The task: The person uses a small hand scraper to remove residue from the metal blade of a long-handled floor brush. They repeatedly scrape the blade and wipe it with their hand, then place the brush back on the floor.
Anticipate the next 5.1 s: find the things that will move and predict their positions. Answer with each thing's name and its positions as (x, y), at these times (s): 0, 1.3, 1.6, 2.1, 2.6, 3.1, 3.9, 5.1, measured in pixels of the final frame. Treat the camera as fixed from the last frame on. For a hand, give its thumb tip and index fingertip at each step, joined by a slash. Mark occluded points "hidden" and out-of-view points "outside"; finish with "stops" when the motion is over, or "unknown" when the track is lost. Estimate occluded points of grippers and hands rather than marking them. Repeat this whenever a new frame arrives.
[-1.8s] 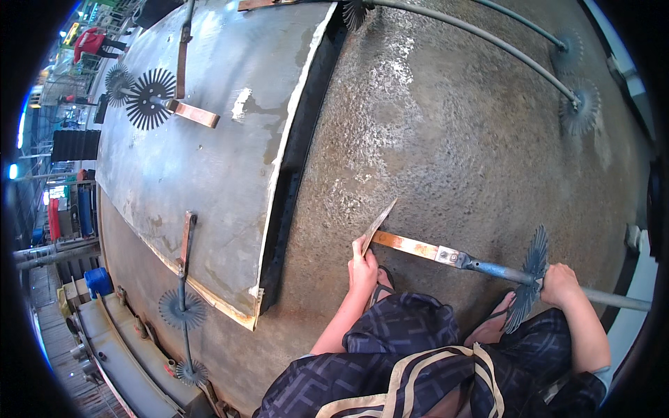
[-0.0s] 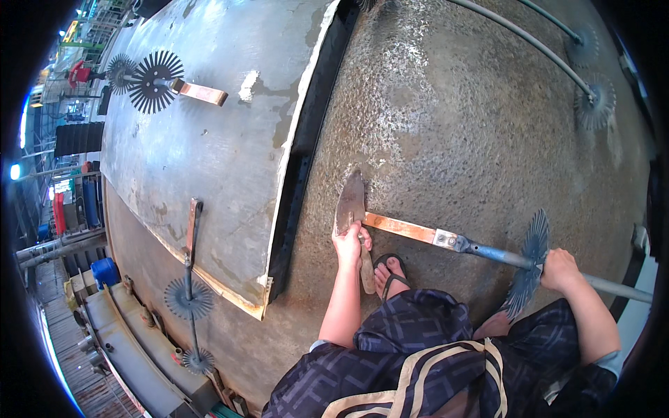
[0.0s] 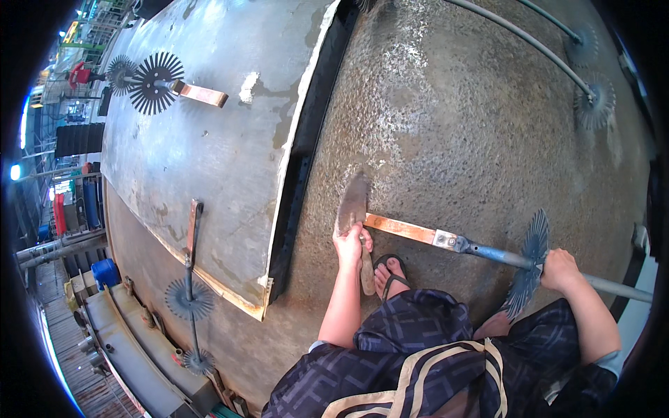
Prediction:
left hand: (360, 223)/(361, 224) (358, 220)/(359, 222) (358, 222)/(358, 223) (362, 220)/(363, 220) (361, 220)/(361, 220) (362, 221)/(361, 216) (366, 240)/(367, 230) (353, 241)/(350, 233)

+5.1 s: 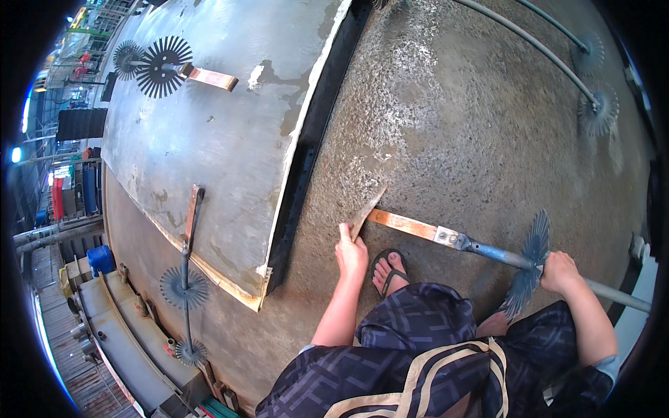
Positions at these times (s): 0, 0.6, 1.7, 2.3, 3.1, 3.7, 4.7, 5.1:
knife-like scraper with wooden handle: (361, 220) (374, 227) (386, 215) (403, 205) (380, 213) (408, 219) (418, 214) (414, 212)
long metal rod with copper hook and bristle discs: (510, 258) (515, 261) (509, 257) (514, 245) (512, 241) (506, 234) (508, 239) (509, 240)
left hand: (355, 237)/(352, 228) (367, 242)/(365, 233) (379, 229)/(377, 219) (390, 221)/(391, 194) (368, 236)/(369, 209) (391, 235)/(394, 207) (399, 229)/(405, 199) (397, 227)/(402, 196)
right hand: (546, 277)/(551, 271) (549, 276)/(553, 271) (546, 276)/(551, 269) (550, 270)/(553, 264) (548, 269)/(551, 262) (545, 263)/(546, 255) (542, 272)/(547, 265) (541, 271)/(547, 264)

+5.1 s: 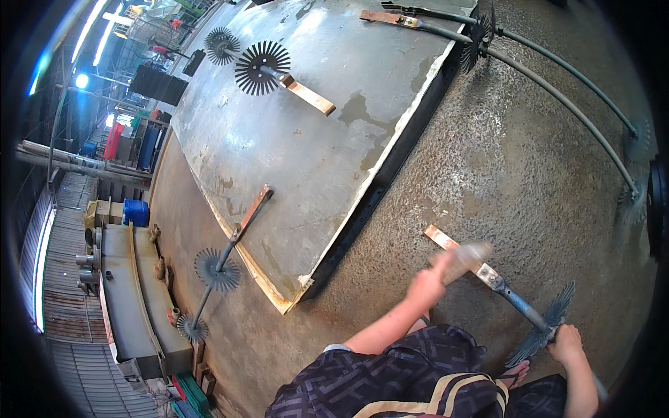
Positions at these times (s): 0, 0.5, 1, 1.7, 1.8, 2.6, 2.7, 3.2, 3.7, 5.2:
knife-like scraper with wooden handle: (454, 268) (427, 243) (452, 267) (442, 261) (430, 250) (401, 255) (394, 254) (383, 251) (406, 240) (433, 232)
long metal rod with copper hook and bristle discs: (529, 312) (532, 317) (532, 319) (531, 322) (531, 322) (556, 325) (556, 328) (540, 320) (544, 315) (510, 276)
left hand: (436, 277)/(447, 251) (421, 264)/(426, 239) (434, 273)/(442, 251) (434, 278)/(441, 255) (418, 264)/(423, 241) (409, 258)/(410, 246) (404, 256)/(404, 243) (400, 262)/(405, 256) (426, 244)/(414, 209) (431, 216)/(434, 206)
right hand: (549, 347)/(556, 341) (552, 347)/(557, 342) (550, 348)/(555, 343) (547, 352)/(553, 347) (547, 351)/(554, 347) (571, 350)/(572, 352) (573, 346)/(573, 348) (571, 338)/(570, 340) (569, 347)/(568, 349) (455, 225)/(465, 228)

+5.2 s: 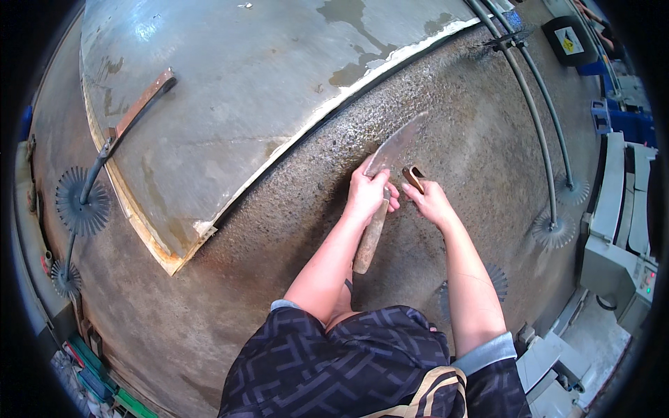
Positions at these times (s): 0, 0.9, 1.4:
knife-like scraper with wooden handle: (380, 188) (384, 200) (386, 204)
left hand: (386, 170)/(387, 158) (391, 190)/(393, 170) (394, 192)/(398, 170)

